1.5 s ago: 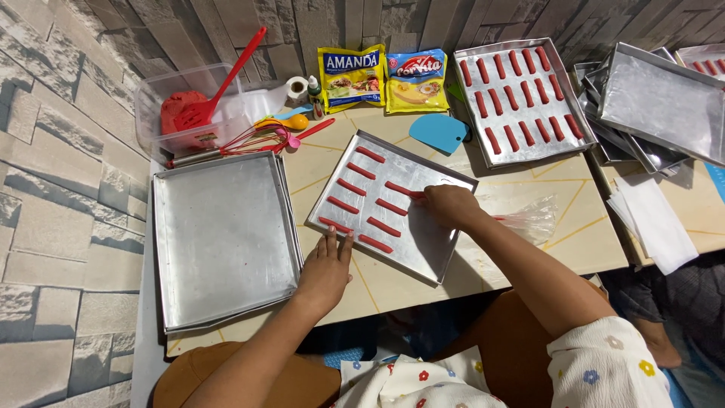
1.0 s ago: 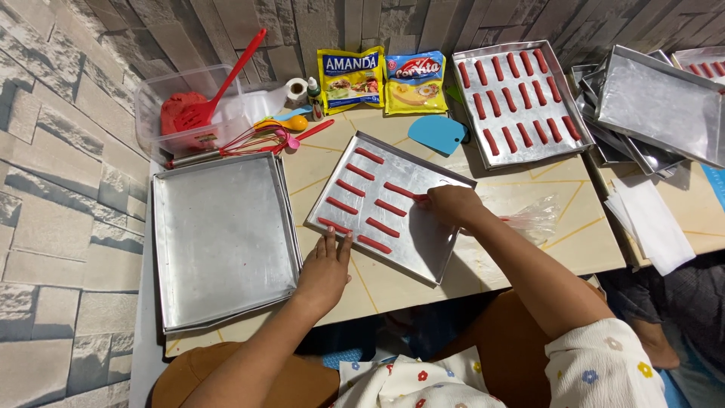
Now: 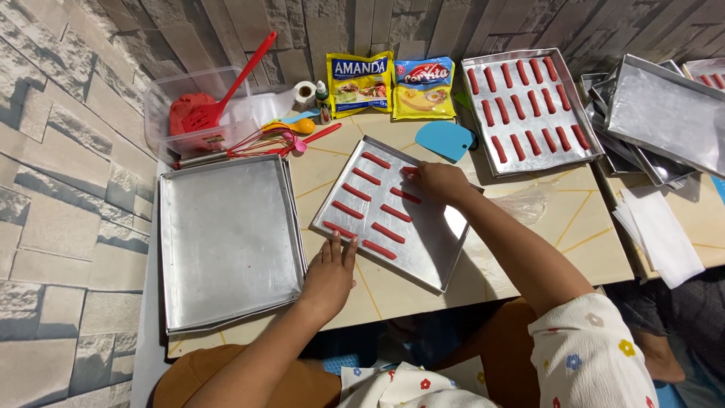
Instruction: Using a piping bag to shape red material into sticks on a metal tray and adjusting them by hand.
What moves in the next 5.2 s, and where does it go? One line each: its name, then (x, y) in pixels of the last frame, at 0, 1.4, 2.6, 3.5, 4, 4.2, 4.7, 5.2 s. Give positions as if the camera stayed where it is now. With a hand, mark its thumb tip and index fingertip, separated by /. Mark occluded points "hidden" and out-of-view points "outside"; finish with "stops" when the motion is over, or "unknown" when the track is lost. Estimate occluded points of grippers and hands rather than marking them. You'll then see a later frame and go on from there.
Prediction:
piping bag with red dough: (436, 181) (446, 186) (457, 192) (427, 233) (389, 238) (388, 239) (395, 268) (391, 281)
left hand: (352, 281)/(353, 239) (352, 281)/(352, 239) (353, 280)/(353, 238) (367, 266)/(361, 252) (382, 263)/(390, 266) (376, 261)/(391, 262) (381, 281)/(380, 286) (383, 291)/(385, 293)
right hand: (413, 177)/(422, 179) (426, 181)/(435, 184) (437, 189)/(449, 195) (410, 230)/(408, 215) (391, 254)/(381, 219) (383, 264)/(377, 237) (416, 345)/(406, 336) (389, 300)/(372, 256)

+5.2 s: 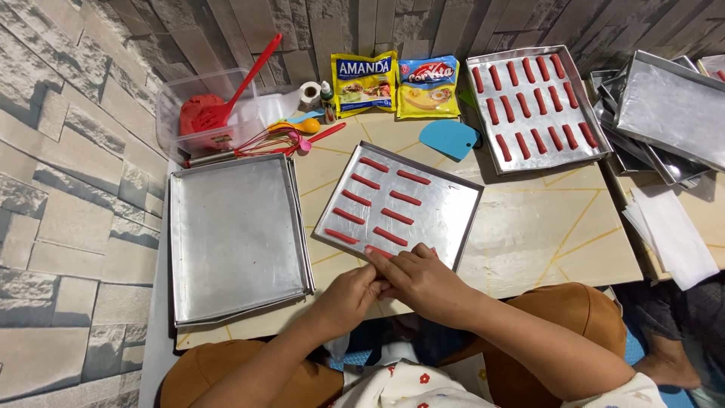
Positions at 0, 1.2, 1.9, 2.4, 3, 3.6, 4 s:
piping bag with red dough: (387, 275) (392, 256) (382, 265) (397, 259) (403, 253) (397, 218) (394, 221)
left hand: (380, 285)/(382, 287) (369, 273)/(376, 282) (365, 262)/(369, 278) (379, 276)/(389, 288) (380, 280)/(388, 289) (383, 283)/(384, 280) (387, 283)/(388, 272)
right hand: (385, 294)/(368, 250) (383, 261)/(391, 250) (373, 272)/(372, 265) (387, 254)/(393, 252) (398, 240)/(402, 244) (395, 227)/(391, 223) (399, 238)/(393, 228)

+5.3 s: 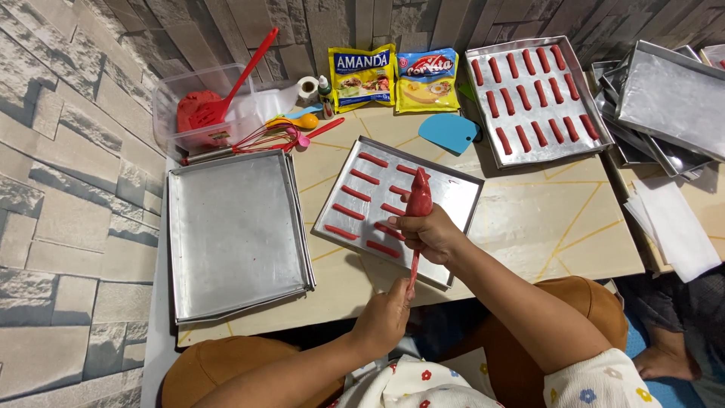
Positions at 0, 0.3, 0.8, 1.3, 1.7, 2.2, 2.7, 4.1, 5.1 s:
piping bag with red dough: (419, 211) (422, 208) (439, 206) (511, 163) (518, 158) (523, 157) (537, 153) (512, 160) (427, 215)
metal tray partly filled with red sticks: (399, 211) (399, 211) (399, 211) (401, 207) (402, 211) (403, 225) (401, 227) (414, 211) (401, 210)
left hand: (409, 302)/(412, 292) (413, 305)/(414, 296) (408, 291)/(412, 291) (319, 216)/(328, 204) (334, 228)/(326, 234) (367, 277)/(359, 281) (317, 236)/(329, 214) (400, 299)/(393, 296) (396, 266)/(391, 264)
right hand: (392, 222)/(397, 196) (397, 216)/(399, 194) (420, 214)/(417, 195) (494, 165)/(491, 156) (496, 163)/(495, 149) (501, 164)/(499, 148) (516, 158)/(513, 139) (495, 168)/(491, 152) (415, 227)/(410, 216)

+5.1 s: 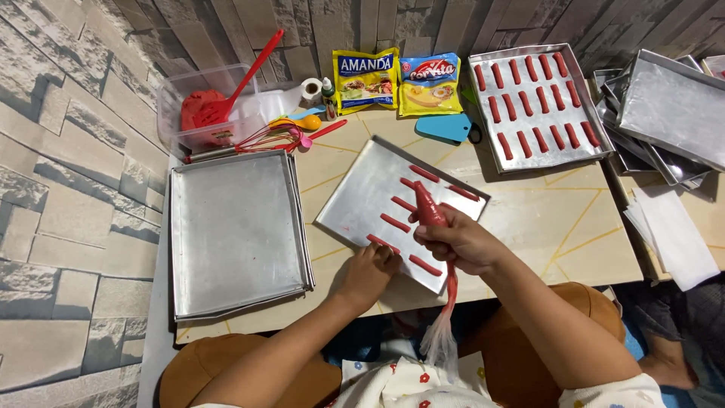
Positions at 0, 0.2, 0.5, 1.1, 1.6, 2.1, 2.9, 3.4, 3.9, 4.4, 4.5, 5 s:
piping bag with red dough: (432, 218) (426, 223) (428, 217) (417, 228) (421, 223) (410, 230) (442, 210) (413, 243) (389, 239) (381, 239) stops
metal tray partly filled with red sticks: (404, 213) (403, 210) (413, 209) (414, 210) (414, 210) (414, 210) (420, 214) (423, 208) stops
left hand: (399, 269)/(394, 266) (401, 261)/(398, 265) (413, 265)/(419, 269) (404, 265)/(404, 272) (411, 281)/(412, 279) (415, 297)/(411, 300) (348, 245)/(345, 224) (351, 247)/(348, 220) (350, 249)/(350, 223) (348, 250)/(356, 213) stops
right hand: (419, 230)/(414, 219) (413, 234)/(410, 223) (410, 220)/(410, 213) (413, 235)/(403, 228) (408, 223)/(406, 206) (398, 239)/(400, 225) (429, 229)/(433, 192) (405, 250)/(406, 235) (371, 244)/(389, 241) stops

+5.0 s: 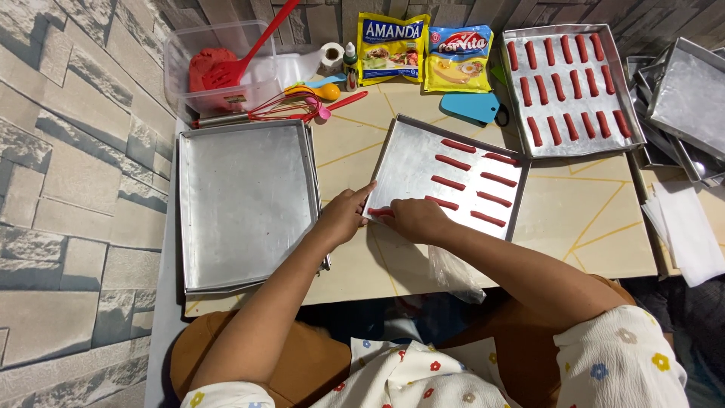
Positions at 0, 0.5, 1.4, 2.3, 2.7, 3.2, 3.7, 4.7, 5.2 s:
piping bag with red dough: (400, 214) (405, 216) (417, 222) (426, 225) (437, 220) (432, 201) (408, 197) (411, 199) (420, 200)
right hand: (387, 218)/(400, 218) (392, 220)/(405, 221) (403, 224)/(416, 224) (411, 229)/(425, 230) (418, 225)/(434, 224) (417, 204)/(429, 201) (392, 200)/(408, 201) (399, 200)/(411, 203) (409, 203)/(419, 203)

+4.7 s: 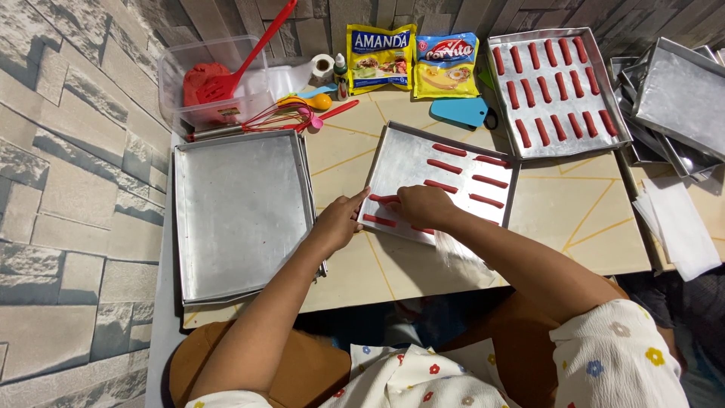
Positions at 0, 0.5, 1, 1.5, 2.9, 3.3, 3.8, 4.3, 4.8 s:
piping bag with red dough: (406, 204) (414, 205) (422, 207) (427, 208) (409, 177) (405, 178) (409, 180) (419, 183) (426, 184)
right hand: (393, 205)/(406, 208) (404, 208)/(414, 208) (413, 210)/(422, 211) (416, 213)/(427, 213) (388, 178)/(407, 180) (385, 181)/(403, 182) (396, 185)/(409, 184) (408, 188)/(419, 187) (415, 187)/(424, 188)

